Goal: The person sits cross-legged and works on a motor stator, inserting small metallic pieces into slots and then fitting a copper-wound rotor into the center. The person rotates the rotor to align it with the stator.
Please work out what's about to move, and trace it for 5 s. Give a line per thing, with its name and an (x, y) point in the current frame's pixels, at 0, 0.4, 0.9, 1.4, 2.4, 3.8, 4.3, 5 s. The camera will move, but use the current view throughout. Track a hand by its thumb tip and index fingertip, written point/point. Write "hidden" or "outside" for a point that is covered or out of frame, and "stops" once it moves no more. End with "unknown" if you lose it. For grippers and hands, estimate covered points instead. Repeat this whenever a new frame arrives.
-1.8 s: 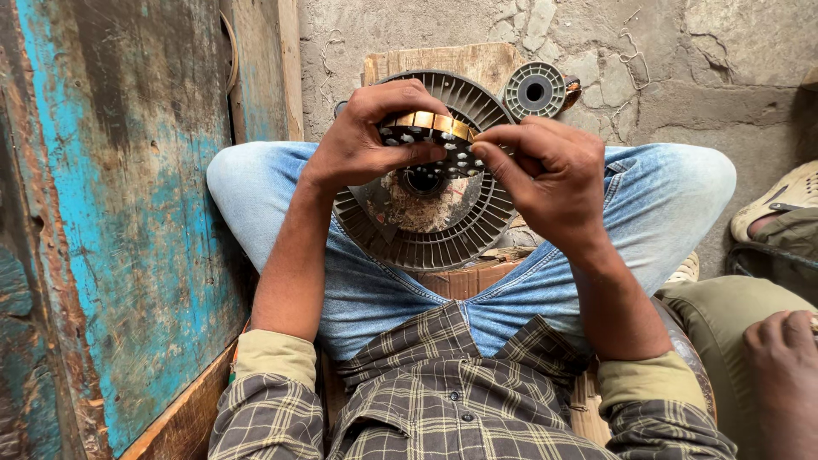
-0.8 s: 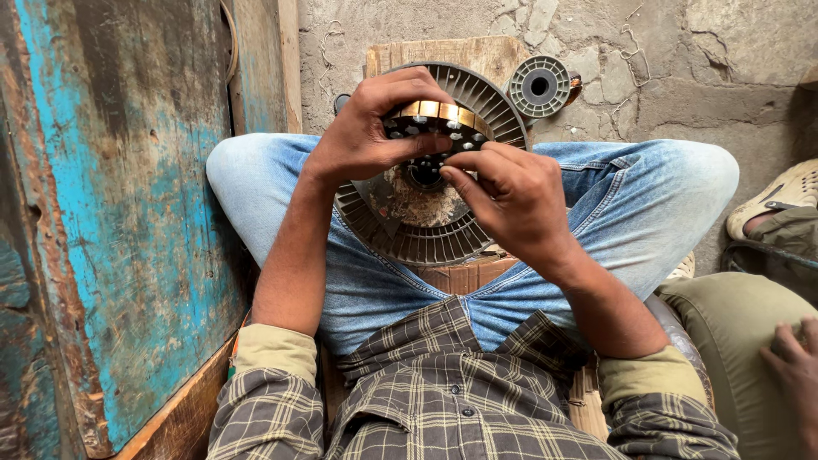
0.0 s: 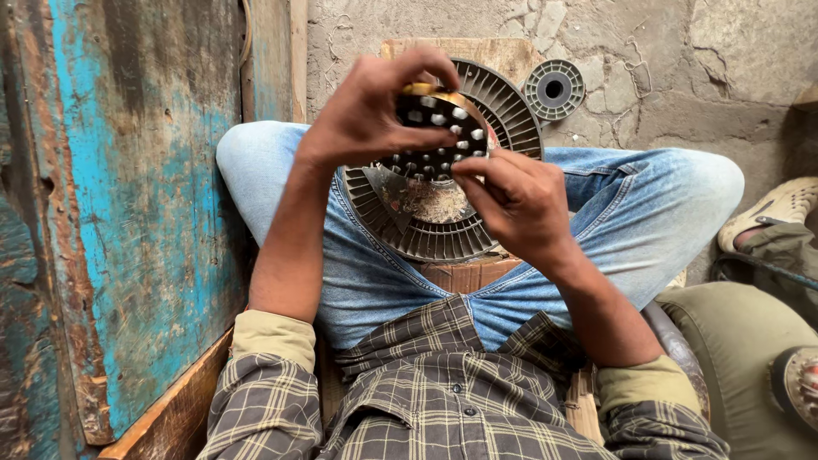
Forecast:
thin copper wire: (452, 170) (461, 143) (465, 122) (486, 123) (478, 126) (457, 153) (467, 133) (467, 148)
left hand: (460, 133)/(461, 85) (459, 124)/(466, 66) (487, 136)/(477, 68) (476, 122)/(480, 83) (453, 135)/(461, 104) (459, 96)/(458, 72) (466, 134)/(483, 85) (465, 117)/(480, 71)
right hand: (460, 176)/(459, 164) (468, 150)/(470, 143) (466, 124)/(477, 114) (490, 129)/(494, 118) (474, 139)/(467, 129) (465, 160)/(463, 152) (475, 139)/(478, 131) (471, 156)/(470, 147)

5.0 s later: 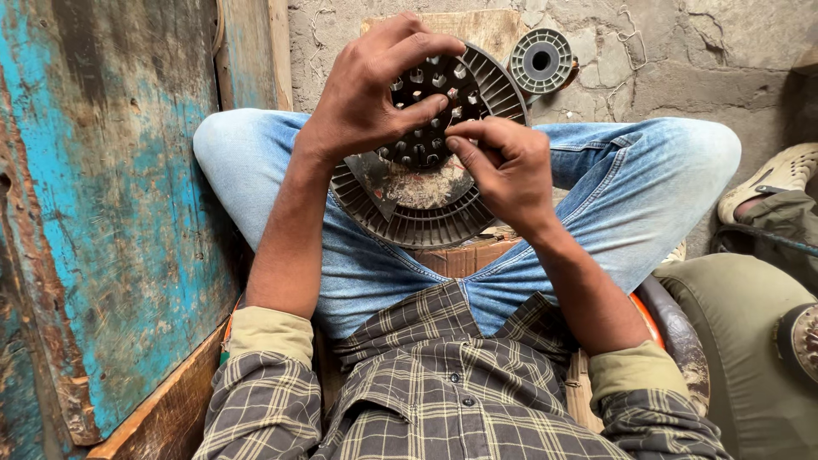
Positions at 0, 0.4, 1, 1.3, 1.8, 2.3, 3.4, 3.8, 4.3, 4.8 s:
thin copper wire: (447, 132) (451, 94) (459, 141) (437, 141) (451, 98) (476, 113) (477, 117) (476, 121) (450, 147) (444, 124)
left hand: (444, 99)/(456, 49) (443, 109)/(454, 55) (438, 106)/(441, 53) (446, 97)/(445, 55) (460, 123)/(455, 58) (461, 115)/(459, 77) (446, 114)/(453, 72) (448, 111)/(445, 72) (450, 98)/(449, 55) (451, 99)/(453, 58)
right hand: (453, 140)/(450, 131) (459, 98)/(463, 93) (464, 146)/(463, 139) (443, 144)/(442, 136) (459, 98)/(461, 89) (481, 116)/(486, 109) (479, 127)/(474, 121) (487, 131)/(488, 125) (459, 150)/(460, 145) (451, 129)/(453, 121)

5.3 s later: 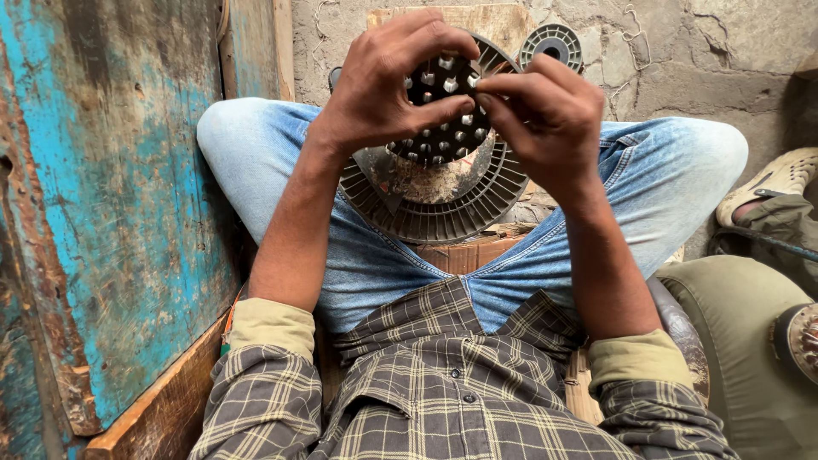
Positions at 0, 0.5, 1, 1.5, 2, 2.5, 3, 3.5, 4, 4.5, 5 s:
thin copper wire: (474, 89) (487, 87) (482, 105) (483, 120) (454, 137) (463, 83) (487, 94) (475, 80) (489, 104) (489, 111) (458, 125)
left hand: (469, 101)/(468, 57) (470, 109)/(470, 70) (457, 99)/(450, 64) (457, 92)/(451, 51) (465, 92)/(461, 48) (467, 112)/(457, 58) (471, 101)/(463, 58) (467, 112)/(468, 71) (458, 95)/(456, 52) (453, 91)/(456, 51) (458, 82)/(461, 41)
right hand: (481, 94)/(485, 84) (499, 90)/(499, 87) (486, 116)/(481, 108) (490, 123)/(489, 121) (463, 145)/(462, 137) (468, 86)/(477, 80) (500, 92)/(500, 92) (487, 84)/(483, 80) (487, 111)/(486, 104) (496, 116)/(499, 111) (465, 133)/(469, 127)

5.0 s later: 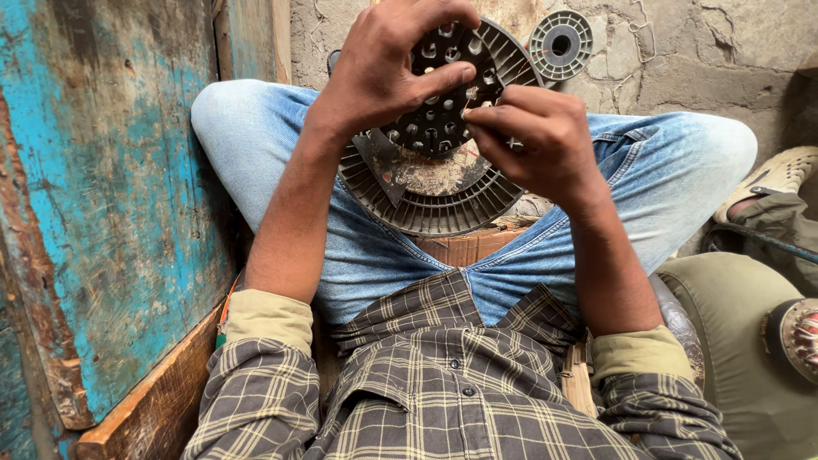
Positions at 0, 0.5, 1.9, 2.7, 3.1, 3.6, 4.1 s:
thin copper wire: (464, 115) (474, 88) (500, 91) (492, 108) (467, 116) (484, 56) (506, 77)
left hand: (465, 70)/(470, 26) (462, 77)/(475, 30) (466, 85)/(473, 43) (462, 76)/(466, 27) (468, 75)/(474, 20) (478, 81)/(482, 37) (474, 90)/(483, 47)
right hand: (471, 123)/(475, 117) (478, 90)/(485, 84) (490, 97)/(492, 98) (501, 108)/(501, 104) (476, 118)/(476, 110) (493, 59)/(495, 54) (520, 75)/(517, 78)

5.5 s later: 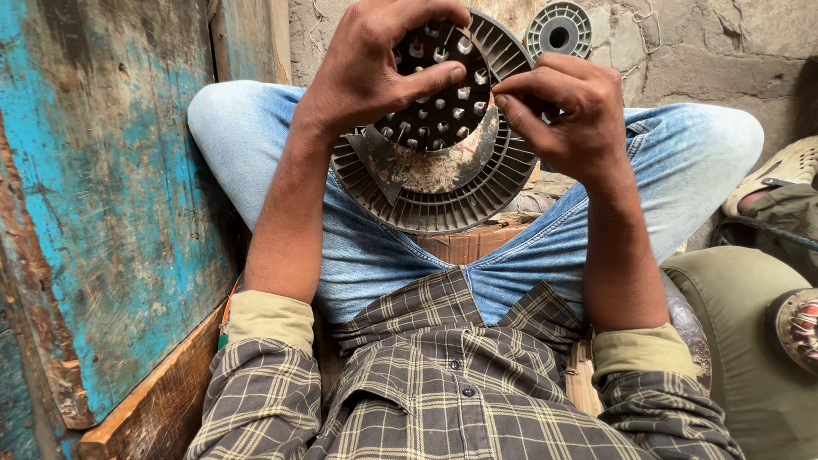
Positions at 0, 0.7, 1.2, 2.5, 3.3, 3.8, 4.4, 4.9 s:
round black slotted motor stator: (429, 88) (433, 87) (439, 88) (445, 94) (427, 84) (429, 86) (434, 86) (444, 86)
thin copper wire: (492, 92) (472, 103) (479, 67) (503, 63) (489, 84) (485, 98) (473, 73) (492, 41)
left hand: (458, 71)/(462, 20) (471, 72)/(472, 19) (486, 90)/(488, 20) (475, 81)/(479, 46) (449, 60)/(453, 19) (458, 63)/(460, 14) (462, 63)/(474, 12) (465, 88)/(484, 15)
right hand: (501, 95)/(505, 92) (481, 101)/(481, 97) (485, 65)/(492, 58) (515, 67)/(511, 66) (501, 89)/(502, 88) (495, 92)/(495, 92) (481, 81)/(484, 72) (496, 60)/(495, 48)

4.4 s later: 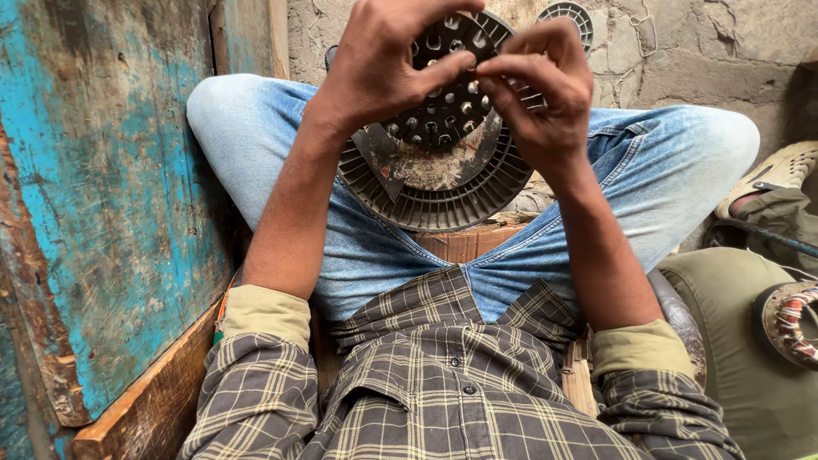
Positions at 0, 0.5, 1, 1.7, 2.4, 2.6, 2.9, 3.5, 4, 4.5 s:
round black slotted motor stator: (436, 84) (446, 85) (466, 102) (469, 86) (486, 85) (488, 81) (488, 89) (501, 90) stops
large gray ribbed spool: (436, 123) (436, 123) (436, 123) (424, 113) (436, 97) (408, 107) (419, 104) stops
thin copper wire: (474, 72) (493, 40) (519, 67) (524, 69) (540, 81) (543, 87) (542, 86) (538, 97) (531, 100) (532, 131)
left hand: (463, 62)/(476, 11) (466, 87)/(486, 15) (504, 92)/(523, 39) (373, 51)/(352, 26) (469, 165)/(520, 49) (480, 165)/(520, 52) (484, 175)/(520, 71) (524, 102)/(517, 89) (525, 101)/(521, 89) (512, 149)/(531, 97)
right hand: (483, 80)/(485, 71) (498, 59)/(497, 47) (523, 76)/(524, 63) (532, 82)/(531, 69) (547, 87)/(548, 79) (551, 90)/(548, 83) (546, 92)/(550, 85) (549, 100)/(554, 89) (530, 118)/(533, 107) (539, 136)/(539, 129)

